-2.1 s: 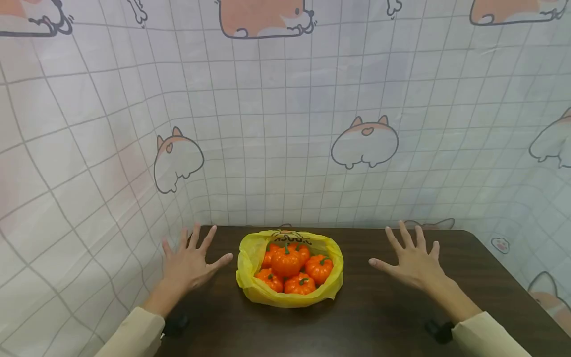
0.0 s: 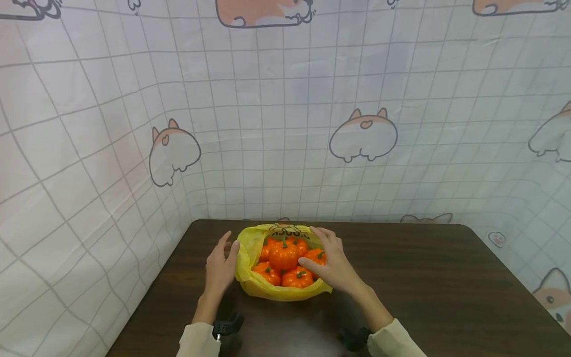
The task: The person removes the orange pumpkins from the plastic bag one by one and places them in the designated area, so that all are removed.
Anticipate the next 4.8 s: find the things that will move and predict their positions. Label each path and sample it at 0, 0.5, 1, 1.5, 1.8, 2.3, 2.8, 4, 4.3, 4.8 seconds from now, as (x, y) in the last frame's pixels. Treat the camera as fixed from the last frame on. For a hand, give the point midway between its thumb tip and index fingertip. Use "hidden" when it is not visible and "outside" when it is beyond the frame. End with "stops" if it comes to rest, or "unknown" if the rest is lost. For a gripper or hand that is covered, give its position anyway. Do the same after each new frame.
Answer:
small orange pumpkin: (283, 256) (283, 256) (283, 256) (283, 255) (283, 255) (283, 255) (287, 249) (317, 241) (326, 236) (339, 232)
left hand: (236, 234) (241, 236) (244, 238) (243, 238) (244, 239) (244, 239) stops
right hand: (302, 241) (294, 238) (289, 241) (285, 246) (286, 247) (287, 246) (291, 241) (316, 237) (326, 232) (338, 229)

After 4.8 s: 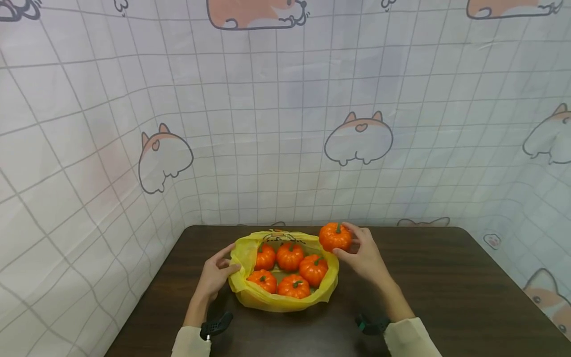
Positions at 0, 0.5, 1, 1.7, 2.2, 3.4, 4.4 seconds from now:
small orange pumpkin: (335, 238) (347, 237) (355, 244) (358, 254) (358, 254) (357, 249) (356, 248)
right hand: (334, 234) (346, 233) (353, 240) (356, 249) stops

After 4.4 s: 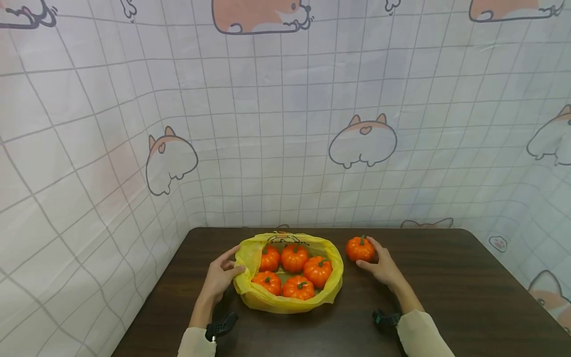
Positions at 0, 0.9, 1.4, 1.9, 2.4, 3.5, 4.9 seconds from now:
right hand: (358, 247) (366, 241) (349, 232) (319, 247) (316, 253) (319, 261) (318, 266)

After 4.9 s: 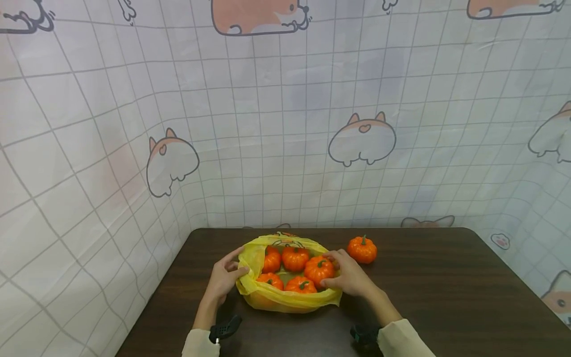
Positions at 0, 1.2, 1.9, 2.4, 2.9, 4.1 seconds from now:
small orange pumpkin: (319, 272) (325, 260) (328, 255) (334, 251) (343, 247) (375, 239)
right hand: (319, 266) (325, 255) (328, 249) (332, 246) (342, 241) (373, 233)

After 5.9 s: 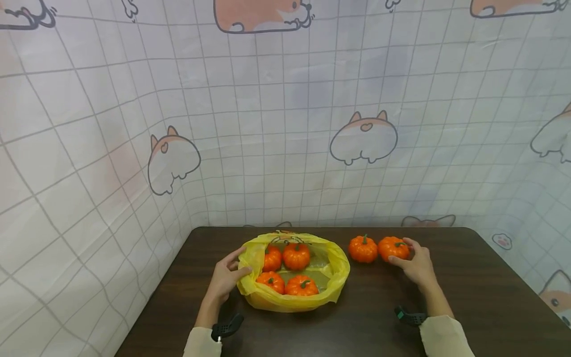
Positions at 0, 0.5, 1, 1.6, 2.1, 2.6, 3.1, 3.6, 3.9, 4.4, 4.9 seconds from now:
right hand: (392, 245) (391, 246) (390, 244) (390, 244) (390, 244) (392, 244) (399, 240) (385, 224) (368, 227) (344, 235) (323, 250)

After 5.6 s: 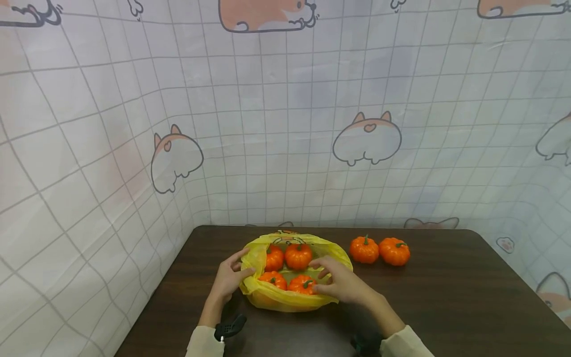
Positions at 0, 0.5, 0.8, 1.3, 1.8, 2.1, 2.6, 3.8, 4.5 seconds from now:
small orange pumpkin: (303, 288) (303, 288) (303, 289) (305, 289) (304, 288) (305, 286) (308, 280) (328, 256) (348, 246)
right hand: (309, 273) (306, 276) (305, 277) (306, 281) (306, 280) (306, 276) (307, 272) (327, 250) (347, 240)

